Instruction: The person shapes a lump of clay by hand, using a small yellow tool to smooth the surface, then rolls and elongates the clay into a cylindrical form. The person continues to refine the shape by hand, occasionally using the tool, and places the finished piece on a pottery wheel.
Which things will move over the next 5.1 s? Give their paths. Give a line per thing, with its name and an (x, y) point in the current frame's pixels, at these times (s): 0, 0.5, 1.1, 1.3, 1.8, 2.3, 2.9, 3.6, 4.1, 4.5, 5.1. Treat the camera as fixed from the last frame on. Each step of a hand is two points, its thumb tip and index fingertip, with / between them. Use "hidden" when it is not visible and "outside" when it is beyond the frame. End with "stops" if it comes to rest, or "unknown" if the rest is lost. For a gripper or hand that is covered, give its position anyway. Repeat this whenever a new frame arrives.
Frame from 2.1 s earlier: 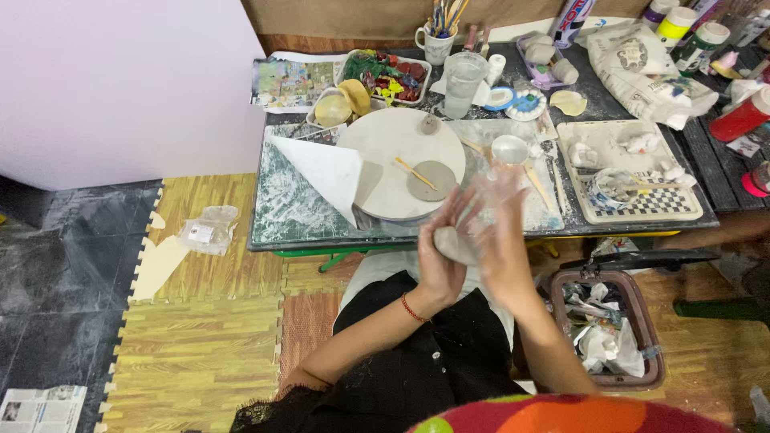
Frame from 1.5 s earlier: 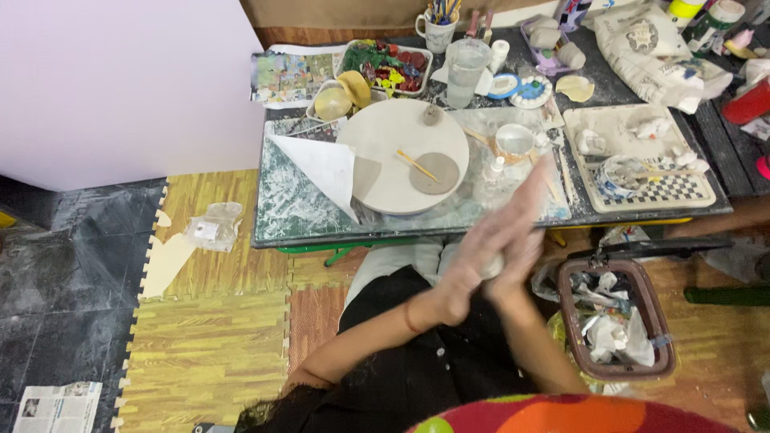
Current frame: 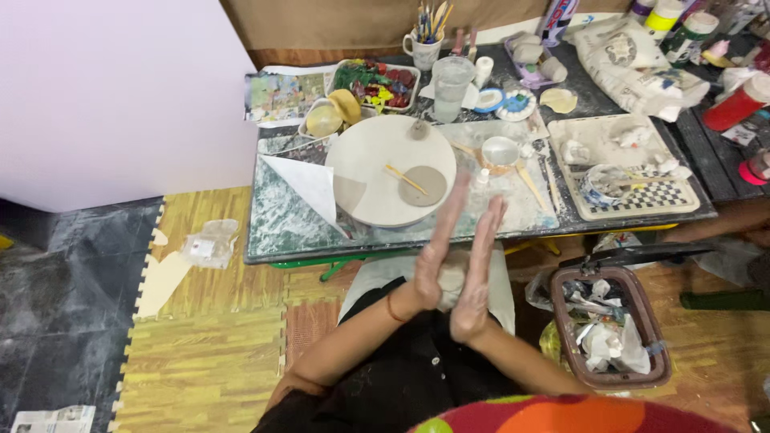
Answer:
lump of grey clay: (451, 281) (431, 245) (441, 265) (468, 256) (440, 252) (481, 255) (443, 250) (435, 248) (498, 246) (510, 256) (444, 252)
left hand: (433, 254)/(471, 194) (399, 221)/(424, 178) (408, 248)/(427, 176) (426, 256)/(452, 184) (399, 211)/(430, 150) (437, 257)/(465, 196) (420, 219)/(425, 137) (447, 214)/(431, 151) (483, 264)/(484, 192) (461, 278)/(475, 194) (425, 180)/(444, 118)
right hand: (479, 287)/(495, 217) (446, 232)/(449, 189) (478, 268)/(470, 193) (533, 231)/(520, 152) (481, 286)/(484, 194) (513, 261)/(502, 179) (445, 258)/(467, 193) (464, 300)/(468, 208) (526, 234)/(530, 150) (550, 234)/(543, 154) (450, 315)/(481, 217)

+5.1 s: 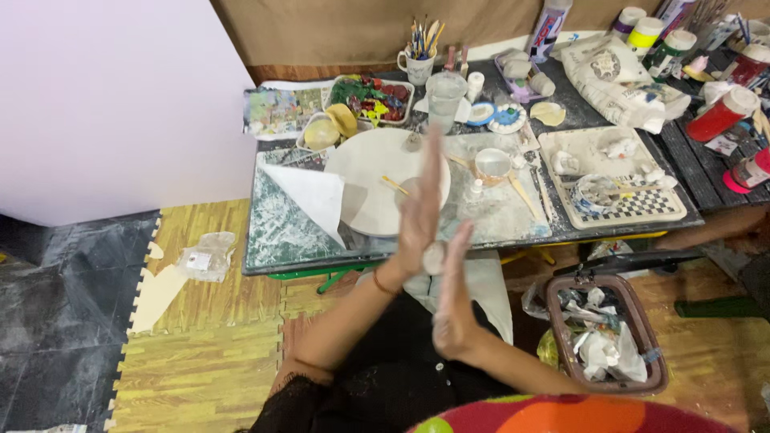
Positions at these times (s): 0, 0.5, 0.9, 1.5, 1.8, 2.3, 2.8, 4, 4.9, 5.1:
lump of grey clay: (434, 257) (479, 252) (467, 247) (472, 255) (475, 260) (480, 268) (464, 286) (483, 272) (421, 268) (427, 282)
left hand: (416, 190)/(434, 133) (452, 249)/(470, 186) (434, 233)/(464, 189) (414, 204)/(464, 184) (411, 186)/(461, 160) (440, 283)/(477, 215) (441, 276)/(471, 194) (482, 279)/(507, 238) (399, 223)/(421, 257) (404, 236)/(420, 283)
right hand: (440, 317)/(469, 224) (524, 224)/(526, 159) (454, 235)/(504, 176) (427, 248)/(440, 189) (383, 292)/(396, 236) (449, 244)/(498, 172) (471, 278)/(499, 182) (584, 247)/(552, 164) (446, 286)/(439, 279) (440, 297)/(445, 257)

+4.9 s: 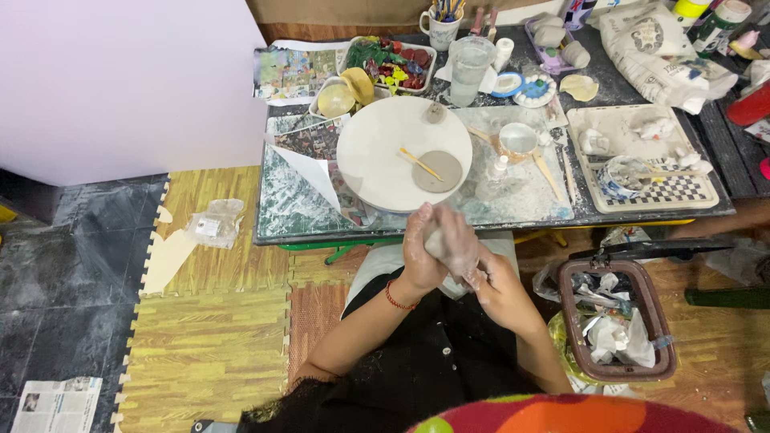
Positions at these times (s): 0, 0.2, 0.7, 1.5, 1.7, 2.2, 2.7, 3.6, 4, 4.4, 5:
lump of grey clay: (443, 249) (449, 264) (480, 304) (464, 292) (466, 291) (466, 265) (459, 279) (449, 258) (465, 277) (513, 250) (471, 236)
left hand: (424, 202)/(446, 240) (429, 216)/(443, 266) (517, 317)/(496, 310) (488, 300)/(467, 309) (494, 285)/(471, 309) (471, 233)/(484, 263) (456, 247)/(466, 282) (409, 208)/(445, 169) (445, 245)/(478, 210) (448, 233)/(502, 198) (435, 195)/(484, 176)
right hand: (467, 267)/(459, 259) (460, 279)/(468, 237) (475, 294)/(477, 262) (456, 288)/(459, 274) (457, 286)/(466, 284) (453, 262)/(457, 236) (450, 261)/(459, 255) (460, 273)/(460, 226) (445, 230)/(472, 159) (421, 234)/(443, 163) (401, 237)/(429, 163)

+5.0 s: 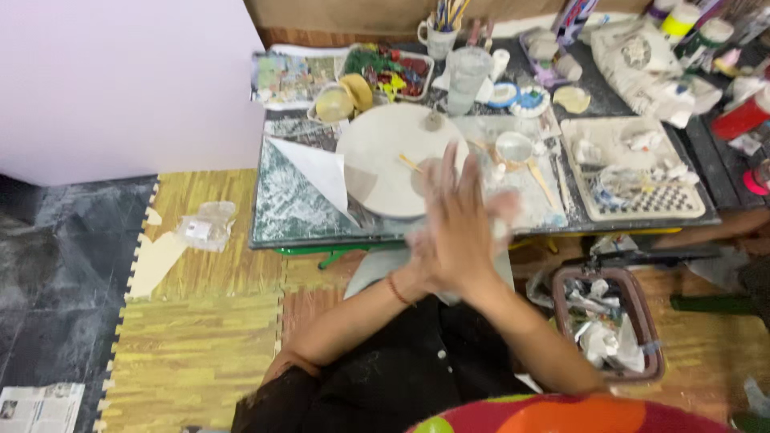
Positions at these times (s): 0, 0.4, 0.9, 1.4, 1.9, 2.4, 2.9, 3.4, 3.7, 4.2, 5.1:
lump of grey clay: (467, 236) (443, 229) (419, 221) (414, 223) (417, 225) (417, 230) (420, 231) (423, 233) (422, 234) (424, 234) (447, 262)
small clear spray bottle: (496, 180) (496, 180) (496, 180) (504, 189) (513, 261) (484, 279) (495, 283) (518, 277) (517, 283) (522, 267) (477, 275)
left hand: (432, 196)/(479, 177) (436, 209)/(486, 192) (397, 193)/(436, 176) (392, 193)/(431, 171) (396, 197)/(431, 173) (397, 201)/(429, 172) (399, 202)/(431, 174) (403, 203)/(437, 176) (403, 203)/(437, 178) (406, 204)/(439, 176) (456, 235)/(482, 226)
right hand: (399, 237)/(427, 164) (401, 230)/(428, 156) (500, 197)/(517, 176) (489, 200)/(498, 176) (485, 286)/(516, 225) (465, 276)/(475, 256) (477, 285)/(488, 262) (497, 268)/(514, 254) (499, 273)/(510, 263) (498, 263)/(521, 238) (437, 290)/(467, 261)

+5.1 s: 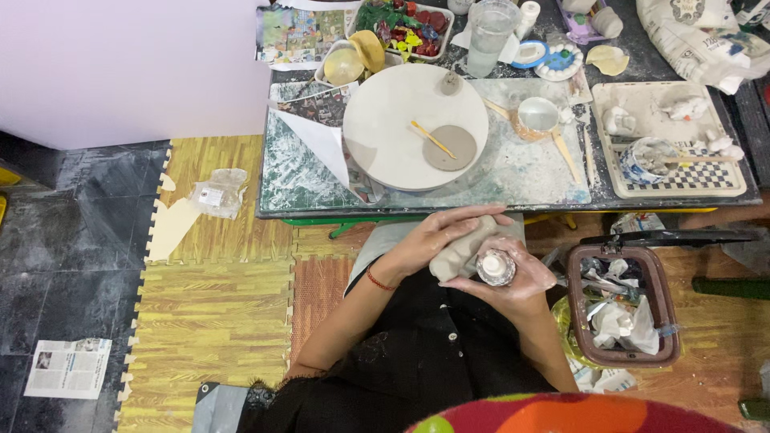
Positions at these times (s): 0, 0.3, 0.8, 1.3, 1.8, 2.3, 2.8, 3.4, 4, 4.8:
lump of grey clay: (462, 249) (443, 235) (440, 226) (438, 223) (438, 222) (441, 223) (438, 222) (467, 226) (455, 240) (496, 226)
small clear spray bottle: (494, 267) (493, 261) (496, 284) (515, 280) (538, 268) (540, 263) (534, 155) (540, 169) stops
left hand: (473, 221)/(503, 211) (440, 194)/(481, 196) (433, 186)/(479, 172) (430, 186)/(476, 170) (430, 184)/(476, 169) (434, 185)/(481, 171) (434, 190)/(472, 167) (443, 229)/(468, 153) (430, 181)/(487, 170) (465, 224)/(509, 147)
right hand: (450, 278)/(484, 248) (458, 269)/(481, 249) (473, 283)/(473, 273) (491, 268)/(495, 261) (515, 253)/(525, 247) (519, 248)/(537, 239) (522, 148)/(554, 129) (492, 230)/(473, 154) (447, 280)/(483, 179) (468, 217)/(534, 136)

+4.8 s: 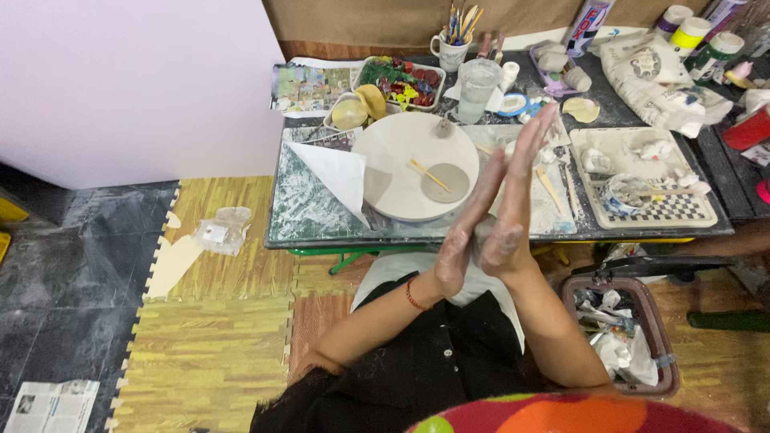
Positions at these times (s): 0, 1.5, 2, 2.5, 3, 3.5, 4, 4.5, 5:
lump of grey clay: (484, 232) (489, 242) (497, 252) (485, 255) (504, 251) (487, 236) (482, 229) (476, 221) (441, 247)
left hand: (457, 230)/(491, 168) (456, 210)/(460, 230) (461, 222)/(473, 241) (480, 225)/(529, 181) (473, 244)/(512, 176) (452, 220)/(480, 159) (424, 193)/(463, 160) (440, 213)/(457, 156) (415, 187)/(444, 144)
right hand: (459, 225)/(509, 156) (520, 244)/(524, 228) (529, 264)/(530, 245) (463, 255)/(484, 232) (540, 242)/(537, 160) (523, 218)/(530, 139) (454, 226)/(467, 161) (440, 204)/(501, 117) (447, 266)/(468, 173)

